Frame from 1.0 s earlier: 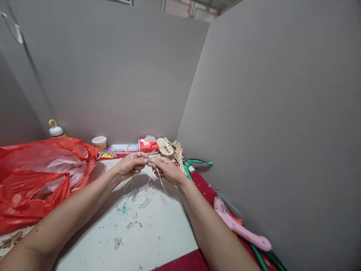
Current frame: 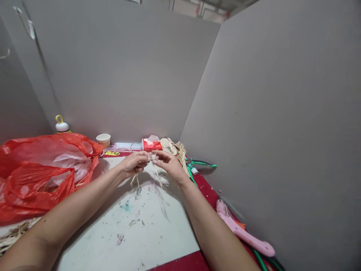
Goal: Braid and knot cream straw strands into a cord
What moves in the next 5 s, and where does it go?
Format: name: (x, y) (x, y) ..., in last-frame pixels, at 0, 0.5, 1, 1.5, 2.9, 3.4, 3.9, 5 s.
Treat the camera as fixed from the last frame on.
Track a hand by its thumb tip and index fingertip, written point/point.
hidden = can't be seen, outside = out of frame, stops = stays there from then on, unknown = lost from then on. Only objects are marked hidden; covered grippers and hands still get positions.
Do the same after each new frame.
bunch of cream straw strands: (150, 163) (151, 177) (148, 174) (148, 176) (144, 174) (144, 178) (143, 177) (140, 183)
left hand: (153, 159)/(148, 159) (154, 167)/(151, 165) (156, 166)/(150, 165) (154, 168)/(155, 171) (151, 163)/(149, 163) (152, 160)/(152, 163) (152, 163)/(153, 163) (155, 167)/(154, 171)
right hand: (153, 162)/(152, 153) (153, 166)/(150, 160) (156, 163)/(155, 162) (152, 162)/(156, 167) (162, 160)/(160, 160) (153, 159)/(152, 165) (154, 160)/(154, 165) (155, 160)/(158, 168)

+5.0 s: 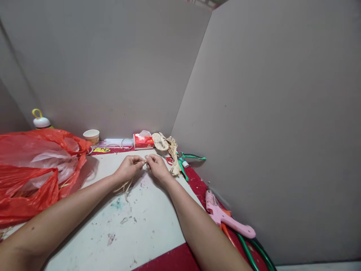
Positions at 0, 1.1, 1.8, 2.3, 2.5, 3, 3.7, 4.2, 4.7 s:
bunch of cream straw strands: (131, 181) (142, 156) (137, 177) (138, 180) (137, 179) (132, 185) stops
left hand: (146, 163)/(145, 167) (138, 157)/(137, 159) (141, 157)/(142, 153) (142, 162)/(144, 155) (141, 161)/(142, 157) (145, 166)/(145, 167) (143, 157)/(144, 162) (146, 159)/(142, 168) (143, 157)/(143, 163)

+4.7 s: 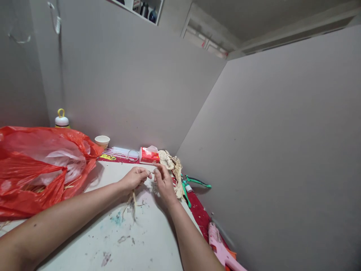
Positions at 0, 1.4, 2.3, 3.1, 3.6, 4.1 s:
left hand: (153, 171)/(150, 178) (150, 172)/(150, 175) (153, 174)/(149, 179) (154, 178)/(148, 184) (149, 171)/(150, 176) (144, 170)/(145, 172)
right hand: (156, 169)/(154, 168) (162, 167)/(157, 165) (151, 172)/(147, 173) (152, 172)/(152, 179) (168, 147)/(169, 155) (197, 179)/(193, 178)

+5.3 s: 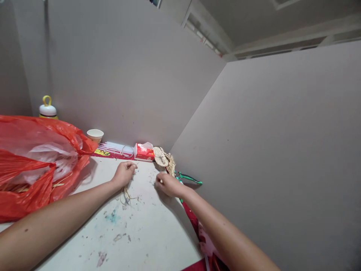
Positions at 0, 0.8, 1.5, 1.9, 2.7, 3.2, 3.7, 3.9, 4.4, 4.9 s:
bunch of cream straw strands: (126, 193) (131, 197) (138, 207) (137, 206) (126, 225) (122, 232) (121, 228) (123, 217) (131, 199) (136, 207)
red-handled scissors: (169, 177) (169, 177) (169, 177) (167, 177) (164, 180) (158, 177) (187, 159) (195, 160) (173, 195) (151, 208)
left hand: (136, 166)/(138, 169) (148, 164)/(150, 167) (155, 177)/(155, 182) (150, 174)/(150, 179) (155, 206)/(153, 213) (155, 210)/(153, 215) (155, 210)/(152, 216) (153, 202)/(151, 208) (151, 172)/(149, 176) (155, 176)/(150, 181)
right hand: (158, 183)/(159, 185) (167, 176)/(164, 169) (173, 173)/(169, 170) (168, 178)/(169, 177) (169, 180)/(168, 182) (162, 180)/(160, 177) (183, 162)/(181, 159) (192, 163)/(193, 161) (173, 196)/(169, 195) (152, 196)/(143, 204)

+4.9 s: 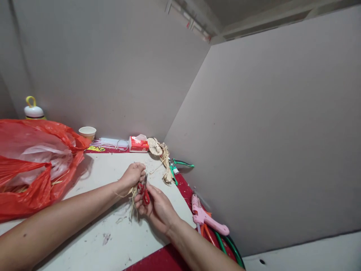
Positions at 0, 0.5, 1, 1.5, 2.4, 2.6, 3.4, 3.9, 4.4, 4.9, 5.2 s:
bunch of cream straw strands: (133, 194) (128, 187) (129, 189) (129, 190) (127, 191) (129, 185) (124, 178) (120, 175) (108, 158) (122, 170) (123, 172)
red-handled scissors: (145, 191) (163, 198) (150, 184) (148, 184) (152, 170) (153, 176) (155, 183) stops
left hand: (148, 165)/(144, 170) (141, 160)/(140, 163) (140, 160)/(140, 163) (141, 159)/(141, 164) (143, 158)/(140, 165) (140, 155)/(139, 160) (141, 148)/(139, 153) (138, 140)/(135, 147) (125, 127)/(125, 131) (145, 144)/(144, 149) (146, 146)/(146, 155)
right hand: (146, 182)/(139, 190) (152, 190)/(147, 205) (143, 185)/(138, 194) (144, 191)/(144, 197) (152, 166)/(153, 179) (149, 172)/(154, 183) (161, 189)/(159, 186) (134, 147)/(135, 150) (155, 135)/(156, 143) (154, 140)/(154, 148) (156, 140)/(157, 148)

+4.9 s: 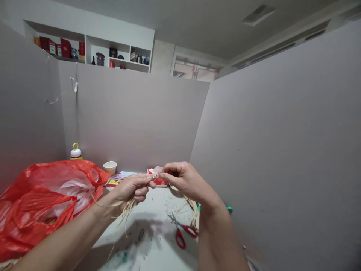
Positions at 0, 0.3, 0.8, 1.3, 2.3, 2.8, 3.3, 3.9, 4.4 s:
bunch of cream straw strands: (130, 205) (130, 207) (130, 210) (129, 205) (130, 212) (133, 213) (134, 213) (133, 218) (130, 220)
left hand: (154, 178)/(153, 184) (155, 180)/(155, 190) (159, 190)/(157, 195) (148, 168)/(148, 171) (156, 177)/(156, 184) (158, 181)/(160, 189) (158, 179)/(156, 191) (159, 183)/(153, 197) (158, 184)/(158, 197)
right hand: (161, 174)/(162, 183) (162, 174)/(165, 182) (158, 175)/(163, 181) (159, 166)/(163, 176) (166, 153)/(168, 163) (159, 158)/(161, 167) (160, 158)/(161, 167) (150, 165)/(152, 172) (151, 163)/(152, 171)

